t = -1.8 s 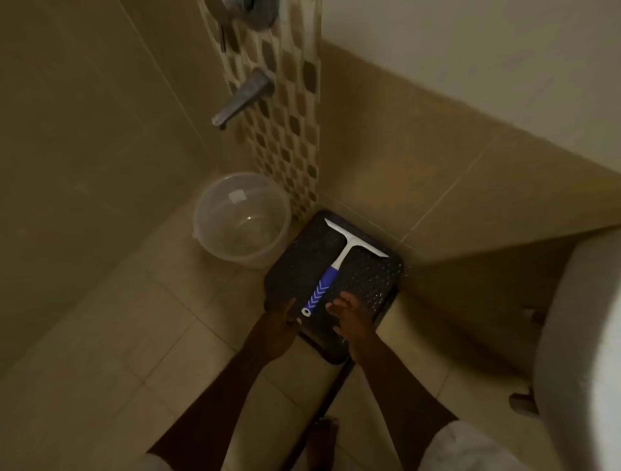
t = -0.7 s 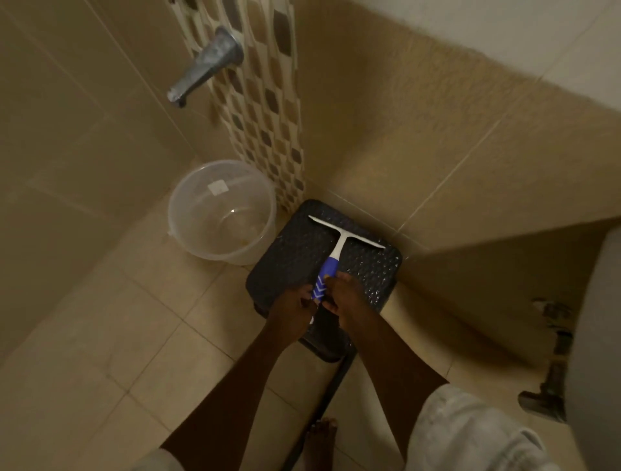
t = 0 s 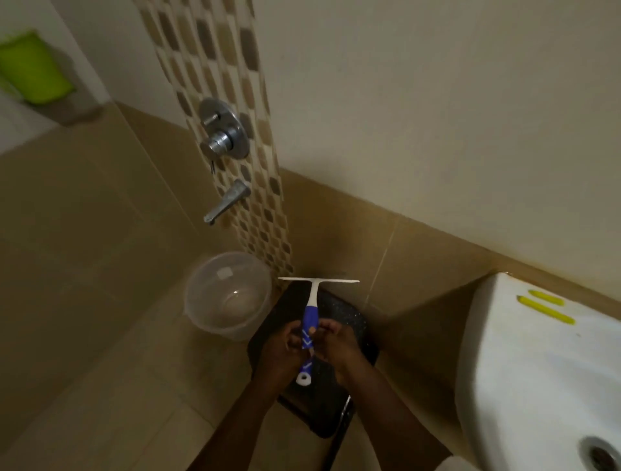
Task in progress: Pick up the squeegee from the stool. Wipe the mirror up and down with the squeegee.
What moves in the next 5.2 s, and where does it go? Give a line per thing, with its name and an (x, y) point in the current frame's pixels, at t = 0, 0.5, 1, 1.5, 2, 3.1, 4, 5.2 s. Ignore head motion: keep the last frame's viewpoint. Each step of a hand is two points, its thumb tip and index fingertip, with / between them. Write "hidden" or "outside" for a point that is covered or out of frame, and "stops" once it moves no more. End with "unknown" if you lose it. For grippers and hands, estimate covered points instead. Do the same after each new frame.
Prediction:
white squeegee with blue handle: (311, 307) (326, 269) (557, 49) hidden hidden hidden hidden hidden
left hand: (312, 349)/(305, 325) (332, 330)/(320, 297) (522, 232)/(509, 173) unknown
right hand: (312, 329)/(310, 323) (313, 312)/(314, 294) (544, 232)/(506, 171) unknown

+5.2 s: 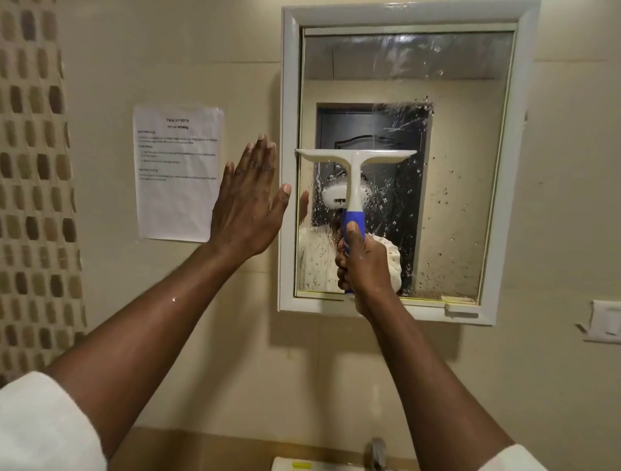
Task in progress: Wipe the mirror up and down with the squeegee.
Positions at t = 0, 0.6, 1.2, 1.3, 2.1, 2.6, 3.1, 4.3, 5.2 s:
white squeegee with blue handle: (354, 211) (353, 274) (351, 342) (350, 346) (364, 319) (405, 97) (404, 84) (393, 221) (392, 346)
left hand: (284, 185)/(270, 142) (280, 225)/(266, 185) (283, 254)/(272, 216) (283, 259)/(271, 221) (300, 225)/(287, 181) (330, 133)/(313, 74) (324, 127)/(312, 74) (333, 208)/(321, 168) (332, 276)/(325, 238)
right hand: (353, 221)/(341, 245) (348, 285)/(338, 309) (345, 357)/(339, 381) (344, 360)/(337, 384) (356, 334)/(346, 359) (402, 108)/(383, 136) (399, 98)/(383, 126) (391, 232)/(373, 250) (387, 358)/(375, 386)

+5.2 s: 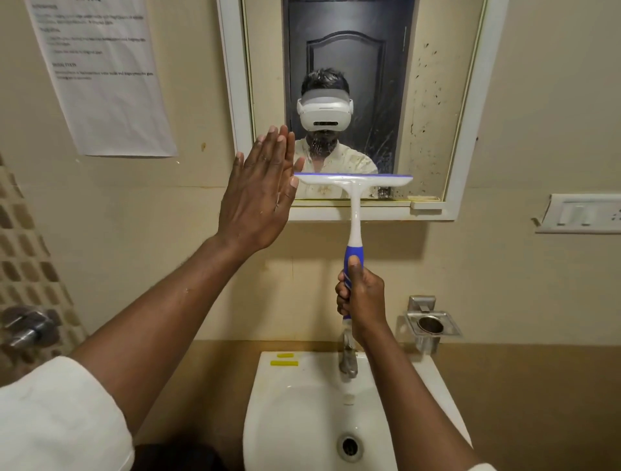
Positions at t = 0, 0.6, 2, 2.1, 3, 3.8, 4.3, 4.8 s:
white squeegee with blue handle: (355, 244) (357, 266) outside outside (420, 33) (406, 154) (397, 222) (395, 245)
left hand: (291, 175)/(280, 133) (290, 197)/(279, 154) (327, 8)/outside (326, 16)/outside (334, 77)/(323, 17) (327, 134)/(317, 84) (313, 186)/(305, 140) (308, 208)/(299, 164)
right hand: (351, 254)/(340, 280) (354, 278)/(343, 304) outside outside (416, 50)/(393, 85) (403, 166)/(383, 196) (395, 233)/(379, 259) (393, 256)/(377, 282)

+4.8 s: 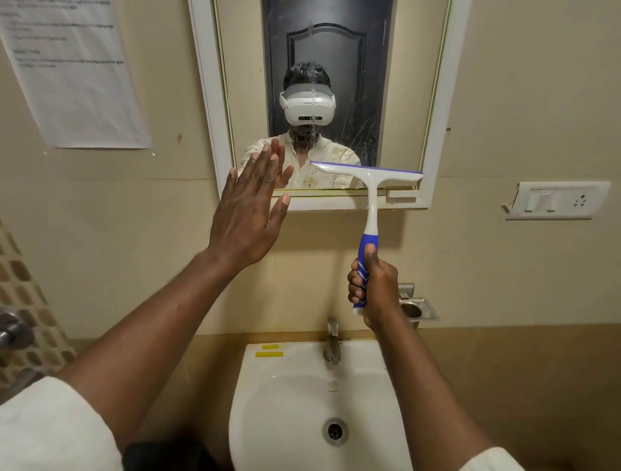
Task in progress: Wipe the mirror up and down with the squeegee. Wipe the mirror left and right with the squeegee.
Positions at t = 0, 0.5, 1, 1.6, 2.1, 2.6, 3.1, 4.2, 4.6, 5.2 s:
white squeegee with blue handle: (371, 232) (373, 247) (365, 221) outside outside outside outside outside outside outside
left hand: (284, 196)/(274, 153) (285, 205)/(274, 163) (269, 166)/(256, 114) outside outside outside outside (365, 12)/outside (359, 16)/outside (230, 23)/outside
right hand: (368, 243)/(354, 269) (371, 258)/(358, 283) (360, 235)/(353, 261) outside outside outside outside outside outside outside

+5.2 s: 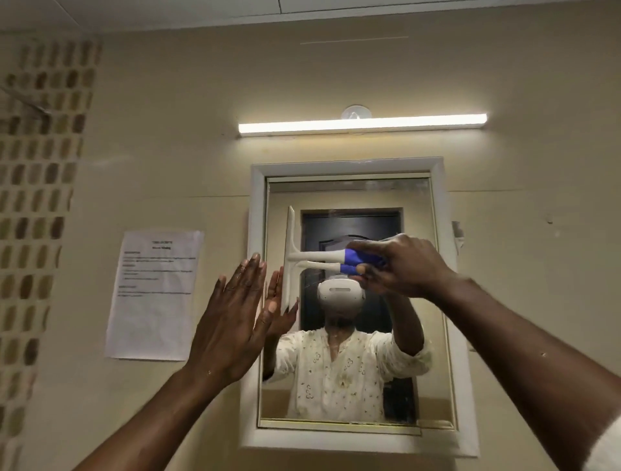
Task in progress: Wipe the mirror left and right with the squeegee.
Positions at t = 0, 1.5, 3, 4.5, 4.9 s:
white squeegee with blue handle: (343, 256) (493, 284) (317, 347) (515, 376) (535, 375)
left hand: (272, 304)/(262, 260) (371, 322)/(361, 280) (208, 340)/(200, 296) (351, 356)/(340, 312) (339, 358)/(331, 312)
right hand: (357, 265)/(348, 237) (513, 298)/(498, 270) (328, 363)/(319, 331) (539, 393)/(518, 365) (565, 395)/(538, 363)

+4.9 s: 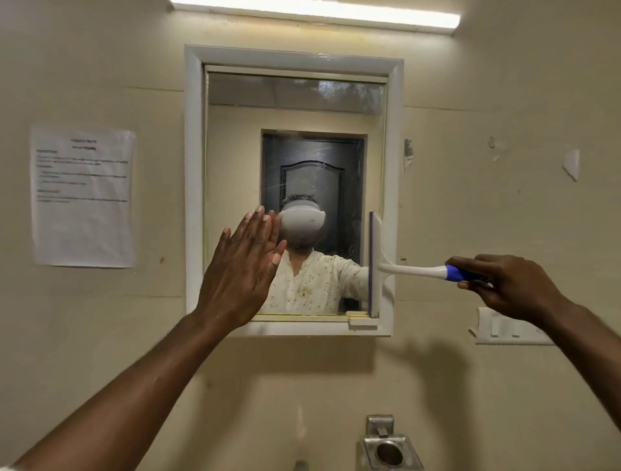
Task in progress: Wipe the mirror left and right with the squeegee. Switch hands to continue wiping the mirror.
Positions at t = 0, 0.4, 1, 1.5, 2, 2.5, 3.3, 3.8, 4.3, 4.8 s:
white squeegee with blue handle: (445, 273) (444, 272) (279, 280) (274, 277) (348, 281) (421, 287) (419, 264) (299, 232) (287, 147) (332, 113)
left hand: (275, 254)/(270, 212) (221, 255)/(210, 211) (156, 259)/(143, 214) (161, 266)/(150, 222) (217, 271)/(211, 231) (292, 277)/(289, 238) (357, 299)/(360, 283) (304, 274)/(298, 231) (281, 175)/(276, 141) (300, 131)/(320, 89)
right hand: (464, 287)/(450, 263) (462, 286)/(446, 256) (293, 299)/(285, 267) (288, 294)/(280, 265) (361, 297)/(352, 269) (435, 301)/(427, 276) (414, 286)/(420, 274) (281, 249)/(292, 240) (296, 264)/(307, 254) (333, 279)/(349, 264)

